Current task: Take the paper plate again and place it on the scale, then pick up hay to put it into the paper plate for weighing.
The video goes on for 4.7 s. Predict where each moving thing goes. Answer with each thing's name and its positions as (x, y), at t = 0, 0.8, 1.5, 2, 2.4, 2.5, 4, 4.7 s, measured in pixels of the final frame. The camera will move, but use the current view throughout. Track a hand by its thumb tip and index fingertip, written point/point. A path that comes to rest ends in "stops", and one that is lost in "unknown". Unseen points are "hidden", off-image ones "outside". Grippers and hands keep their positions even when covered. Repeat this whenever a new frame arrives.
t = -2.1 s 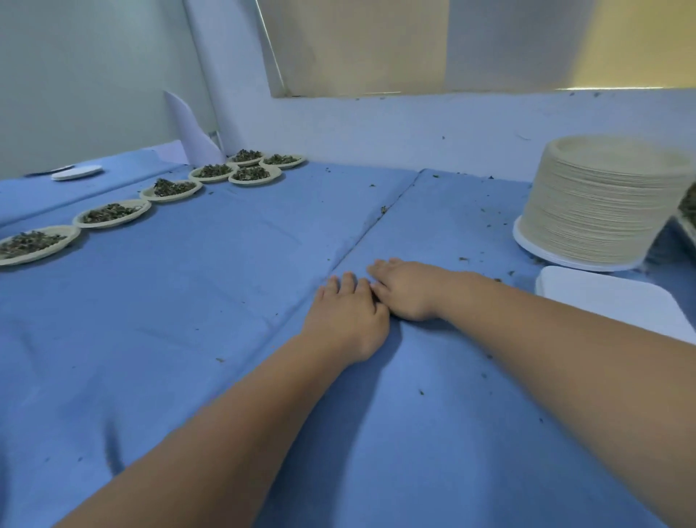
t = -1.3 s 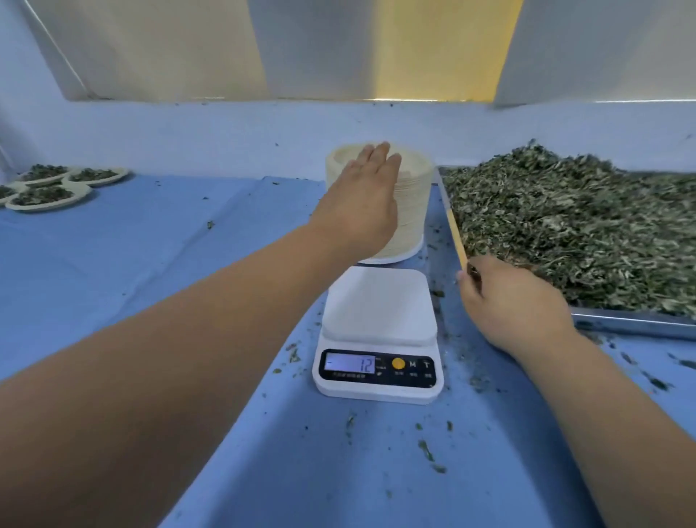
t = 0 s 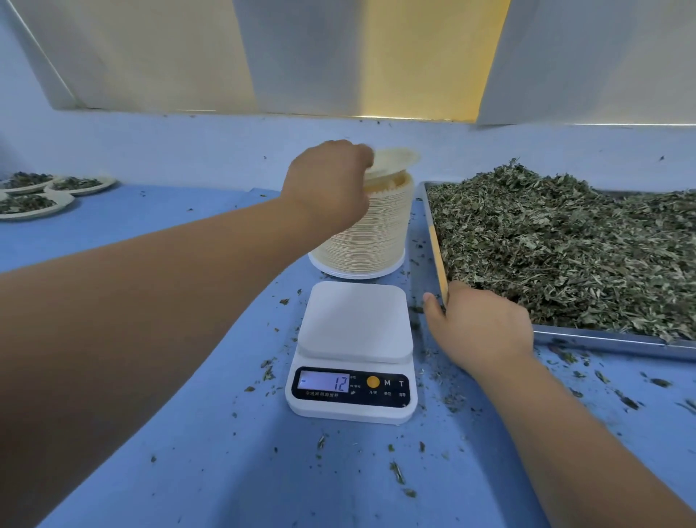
beige paper plate: (378, 163) (378, 225) (346, 310) (356, 315) stops
left hand: (340, 180)/(356, 167) (303, 223)/(322, 211) (297, 290)/(307, 268) (269, 313)/(293, 262) (280, 279)/(300, 269) (285, 278)/(307, 274) (284, 285)/(312, 283) (284, 287)/(314, 288)
right hand: (430, 289)/(456, 310) (431, 293)/(455, 313) (432, 294)/(458, 313) (435, 289)/(462, 314) (437, 284)/(463, 316) (429, 279)/(456, 307) (467, 248)/(474, 254) (460, 253)/(465, 262)

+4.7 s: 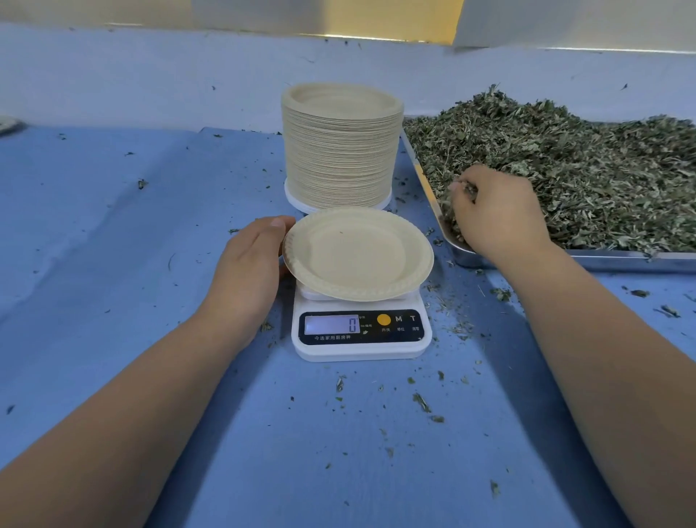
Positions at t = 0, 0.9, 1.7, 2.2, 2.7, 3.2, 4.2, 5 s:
handful of dried hay: (461, 196) (355, 202) (347, 253) stops
left hand: (274, 229)/(307, 229) (277, 227)/(300, 242) (279, 222)/(306, 224) stops
right hand: (459, 182)/(461, 193) (341, 171)/(340, 170) (437, 201)/(465, 231) (432, 203)/(442, 220) (470, 186)/(467, 186) (468, 134)/(458, 129) (358, 195)/(342, 191) (341, 211)/(326, 195)

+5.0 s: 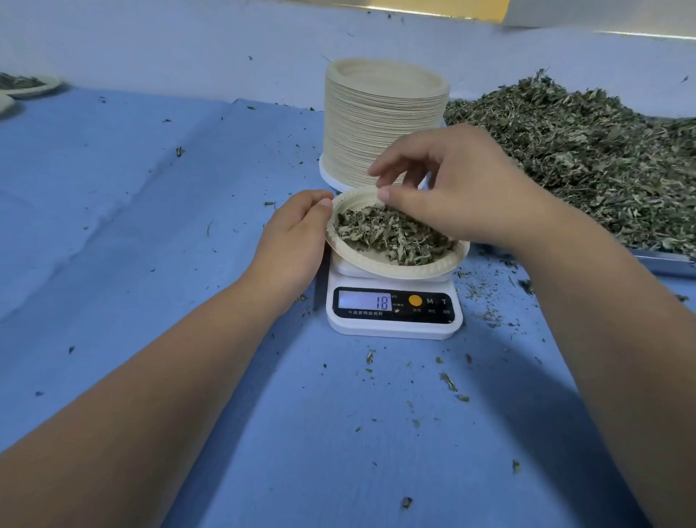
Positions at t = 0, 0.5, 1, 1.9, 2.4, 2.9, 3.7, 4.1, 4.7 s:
small tuft of dried hay: hidden hidden hidden (390, 218) (396, 172) (425, 155) hidden hidden hidden
right hand: (384, 190)/(371, 173) (423, 181)/(418, 181) (376, 234)/(367, 194) (375, 236)/(364, 208) (398, 168)/(394, 159) (429, 150)/(425, 138) (398, 205)/(400, 184) (393, 213)/(387, 212) (412, 182)/(429, 171)

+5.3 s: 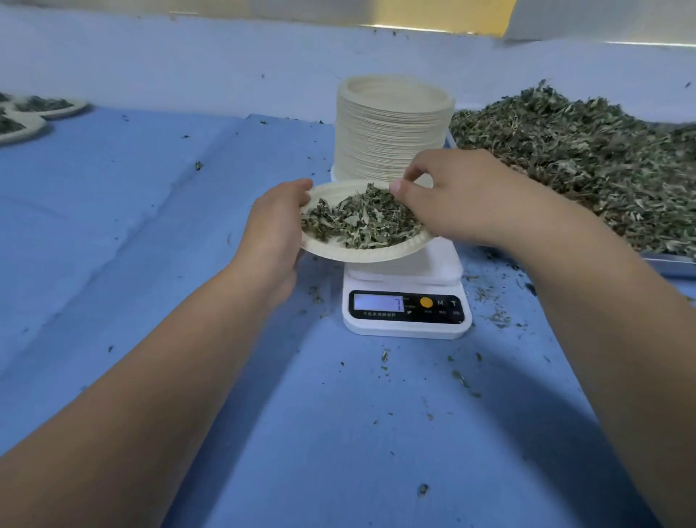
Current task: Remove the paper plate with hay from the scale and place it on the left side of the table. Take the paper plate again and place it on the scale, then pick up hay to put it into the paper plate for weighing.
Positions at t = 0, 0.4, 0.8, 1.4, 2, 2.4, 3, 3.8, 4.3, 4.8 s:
beige paper plate: (365, 221) (128, 238) outside outside outside outside outside stops
handful of dried hay: (362, 219) (45, 244) outside outside outside outside outside outside stops
left hand: (305, 194)/(320, 187) (55, 243)/(90, 213) outside outside outside outside outside outside outside (314, 196)/(309, 201)
right hand: (391, 177)/(405, 185) (156, 208)/(194, 229) outside outside outside outside outside outside (24, 265)/(67, 228) (373, 213)/(383, 169)

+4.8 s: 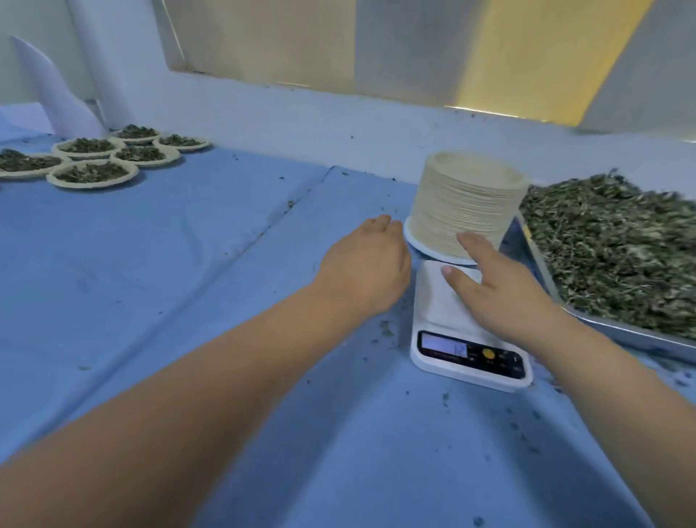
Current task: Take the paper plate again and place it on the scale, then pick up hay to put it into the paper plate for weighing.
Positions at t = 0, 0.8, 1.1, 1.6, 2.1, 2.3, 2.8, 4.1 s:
beige paper plate: (477, 172) (477, 172) (468, 171) (471, 171) (474, 171) (475, 171) (484, 164) (498, 231)
left hand: (395, 243)/(389, 246) (448, 188)/(461, 187) (444, 185)/(460, 179) (444, 183)/(459, 179) (444, 174)/(458, 175) (448, 173)/(461, 174) (475, 180)/(472, 172) (426, 225)/(441, 220)
right hand: (444, 264)/(455, 228) (563, 281)/(573, 320) (563, 280)/(572, 318) (566, 280)/(571, 318) stops

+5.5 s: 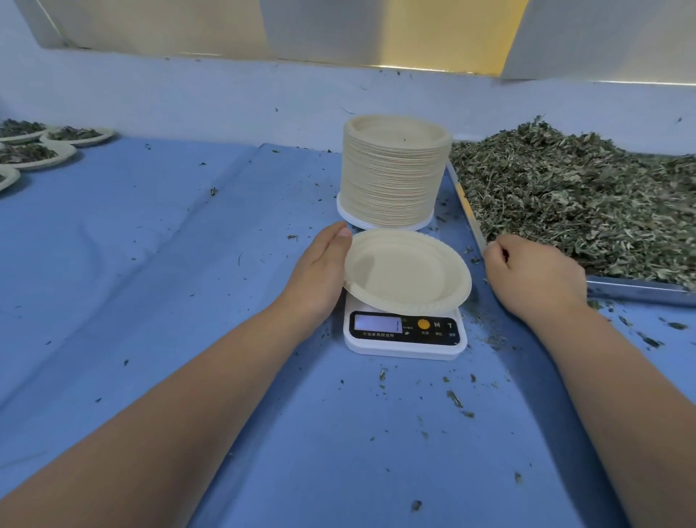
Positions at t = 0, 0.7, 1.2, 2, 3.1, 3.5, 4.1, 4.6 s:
handful of dried hay: hidden hidden hidden hidden (419, 215) (411, 237) (407, 274) (407, 274)
left hand: (342, 227)/(352, 219) (347, 219)/(358, 222) (347, 221)/(352, 218) (363, 228)/(345, 209) (341, 219)/(352, 222) stops
right hand: (501, 239)/(506, 266) (468, 235)/(498, 264) (486, 232)/(509, 261) (468, 236)/(502, 263) (407, 157)/(420, 194) (389, 186)/(408, 216) (395, 204)/(394, 223) (480, 196)/(466, 206)

